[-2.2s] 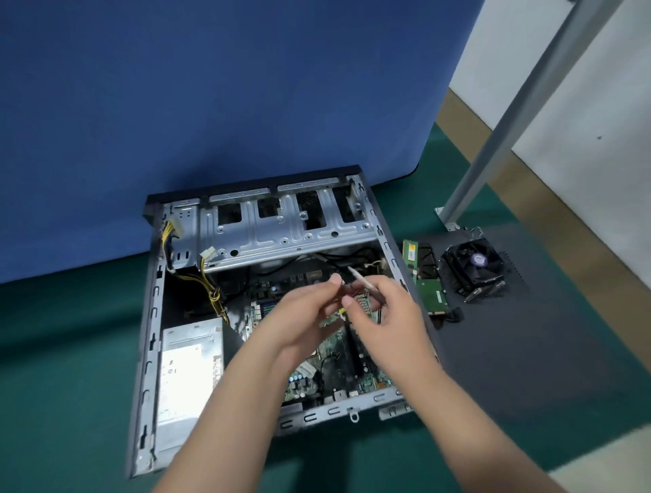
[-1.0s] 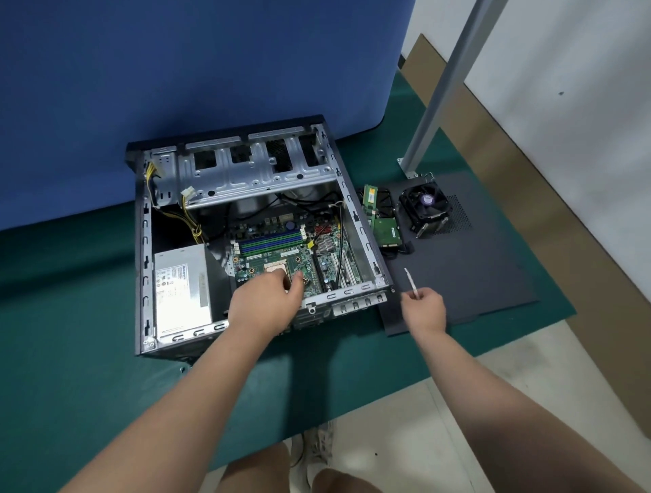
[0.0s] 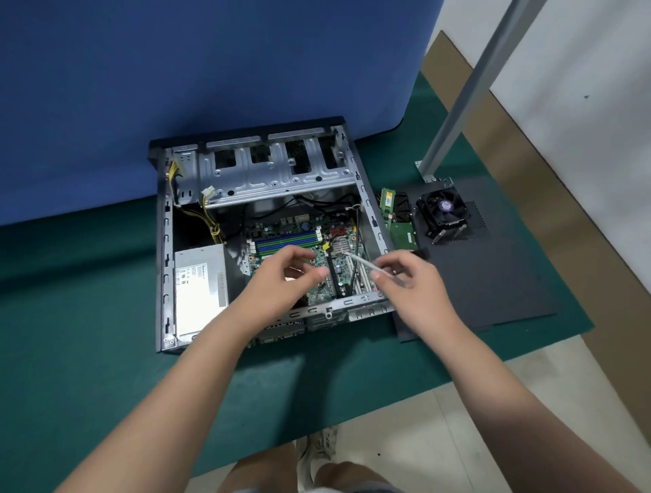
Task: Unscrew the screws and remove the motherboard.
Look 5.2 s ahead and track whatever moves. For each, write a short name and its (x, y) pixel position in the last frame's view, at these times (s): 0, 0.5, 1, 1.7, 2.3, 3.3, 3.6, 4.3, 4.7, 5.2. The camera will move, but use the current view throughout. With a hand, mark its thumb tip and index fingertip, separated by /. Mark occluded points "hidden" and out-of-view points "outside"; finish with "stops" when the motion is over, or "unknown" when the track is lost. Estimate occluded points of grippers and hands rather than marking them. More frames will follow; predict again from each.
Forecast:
slim silver screwdriver: (372, 266) (297, 252) (284, 217) hidden hidden hidden hidden hidden hidden hidden
left hand: (326, 266)/(320, 257) (269, 258)/(265, 263) (253, 228)/(248, 239) (234, 235)/(240, 243) (229, 243)/(239, 244) (232, 241)/(241, 244) (234, 239)/(243, 242) (230, 245)/(243, 245) stops
right hand: (372, 269)/(372, 267) (292, 254)/(288, 248) (279, 220)/(279, 215) (268, 222)/(269, 220) (264, 218)/(258, 216) (241, 220)/(238, 208) (245, 212)/(238, 205) (251, 214)/(245, 208) (247, 217)/(243, 205) (252, 216)/(247, 210)

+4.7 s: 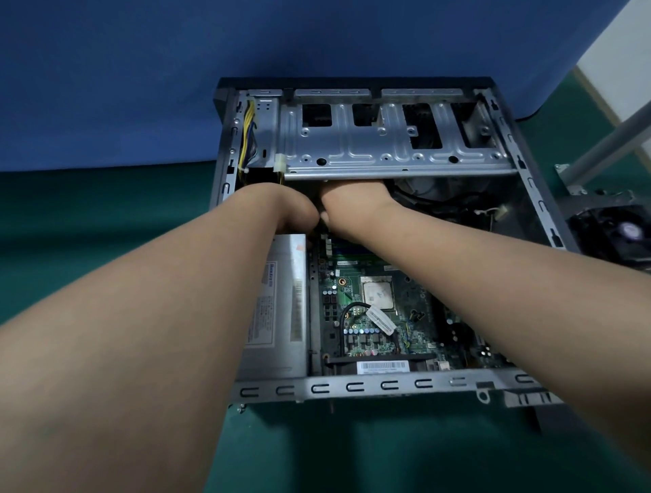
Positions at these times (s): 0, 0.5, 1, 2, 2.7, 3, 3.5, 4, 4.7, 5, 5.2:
left hand: (294, 236)/(310, 243) (292, 237)/(308, 243) (291, 238)/(308, 241) (294, 237)/(307, 243) (297, 238)/(305, 244) (296, 240)/(303, 247) (302, 240)/(304, 249) (329, 231)/(322, 231) (326, 214)/(321, 208) unknown
right hand: (329, 203)/(324, 186) (335, 203)/(328, 194) (342, 205)/(330, 198) (335, 204)/(335, 191) (331, 202)/(335, 191) (331, 206)/(330, 188) (356, 209)/(360, 212) (389, 234)/(386, 236) stops

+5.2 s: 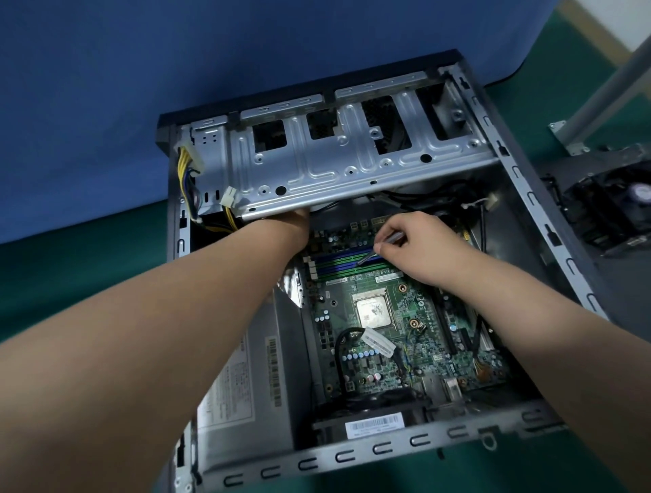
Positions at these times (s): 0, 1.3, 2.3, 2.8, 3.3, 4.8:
slim silver screwdriver: (386, 244) (314, 260) hidden hidden (300, 263) (555, 308)
left hand: (269, 222)/(273, 214) (290, 259)/(286, 272) (279, 260)/(269, 280) (280, 259)/(270, 282) (280, 257)/(271, 278) (563, 312)/(546, 304)
right hand: (372, 244)/(373, 248) (347, 254)/(344, 266) (307, 203)/(303, 194) (301, 198)/(300, 186) (338, 222)/(329, 212) (602, 338)/(586, 337)

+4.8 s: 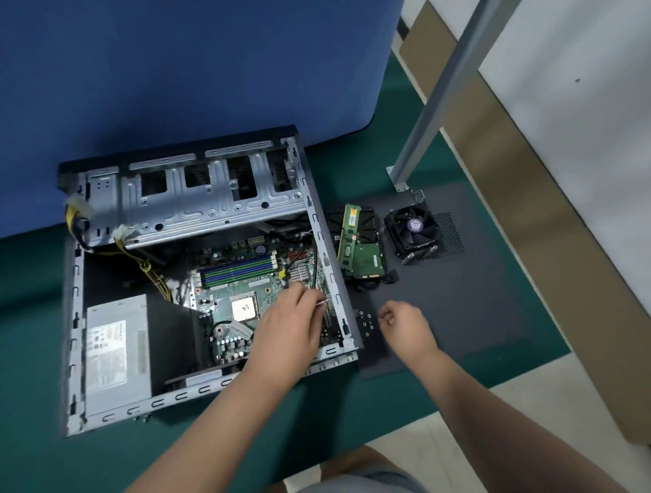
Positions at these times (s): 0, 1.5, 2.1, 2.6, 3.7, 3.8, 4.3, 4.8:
slim silver screwdriver: (321, 303) (388, 324) hidden hidden hidden hidden hidden hidden
green motherboard: (258, 301) (258, 301) (258, 301) (261, 302) (257, 287) stops
left hand: (323, 305)/(320, 301) (349, 339)/(341, 302) (212, 290)/(209, 273) (198, 278)/(200, 279) (212, 267)/(203, 267) (242, 280)/(225, 275) (245, 325)/(232, 330) (227, 348)/(223, 341)
right hand: (387, 318)/(381, 318) (378, 333)/(392, 344) (274, 304)/(274, 303) (279, 348)/(284, 344) (273, 334)/(278, 328) (272, 337)/(276, 325) (265, 352)/(262, 327) (266, 346)/(263, 331)

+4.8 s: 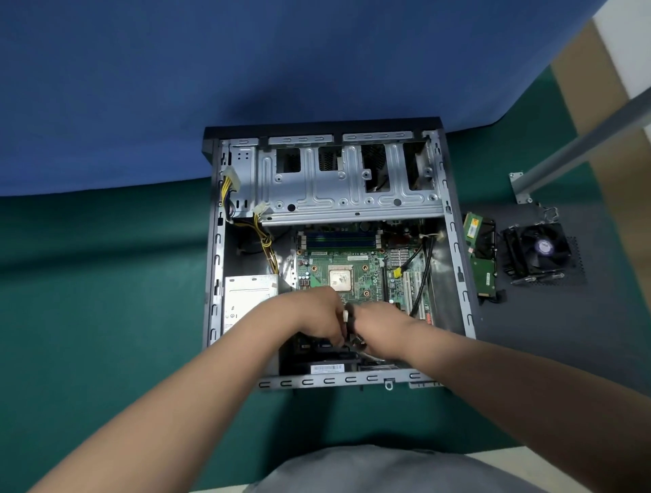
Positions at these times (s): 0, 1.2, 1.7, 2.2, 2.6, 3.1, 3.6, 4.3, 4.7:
green motherboard: (356, 278) (334, 251) (343, 260) (336, 238) (420, 208) (597, 249) (581, 284) (535, 295) (564, 302)
left hand: (342, 342)/(338, 334) (291, 256)/(291, 264) (272, 213)/(299, 238) (258, 192)/(298, 204) (300, 185)/(334, 165) (531, 293)/(547, 291) (558, 304)/(544, 309) (513, 311)/(474, 296) (547, 298)/(528, 248)
right hand: (365, 342)/(361, 325) (345, 256)/(339, 237) (338, 221)/(334, 217) (323, 199)/(334, 230) (443, 221)/(419, 188) outside outside/(641, 359) (576, 375)/(564, 356) (525, 369)/(535, 361)

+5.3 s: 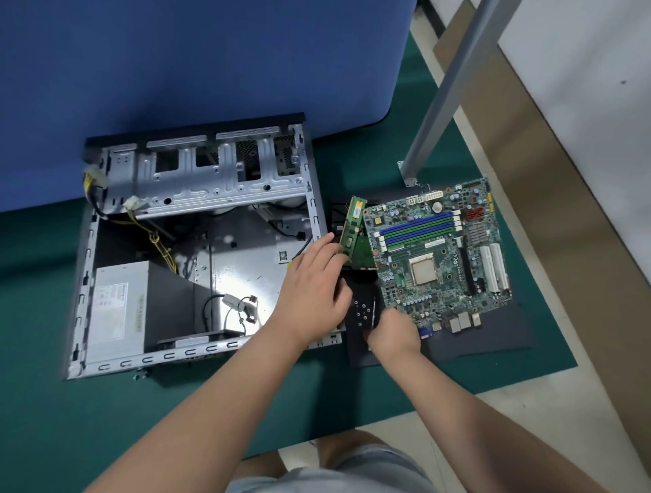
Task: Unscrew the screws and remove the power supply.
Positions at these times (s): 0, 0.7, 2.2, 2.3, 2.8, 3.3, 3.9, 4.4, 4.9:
slim silver screwdriver: (373, 316) (293, 313) (95, 425) (98, 424) (89, 425) (90, 423) (83, 428) (90, 426) (83, 428)
left hand: (341, 280)/(344, 258) (261, 308)/(270, 291) (94, 391)/(98, 388) (97, 389)/(98, 387) (97, 388)/(96, 387) (100, 399)/(92, 398) (97, 402)/(95, 394) (91, 396)/(102, 385) (97, 397)/(94, 391)
right hand: (373, 331)/(380, 330) (288, 324)/(284, 333) (85, 439)/(80, 432) (90, 437)/(89, 428) (70, 441)/(76, 436) (49, 435)/(93, 428) (47, 456)/(70, 444) (78, 442)/(59, 442) (42, 442)/(64, 443)

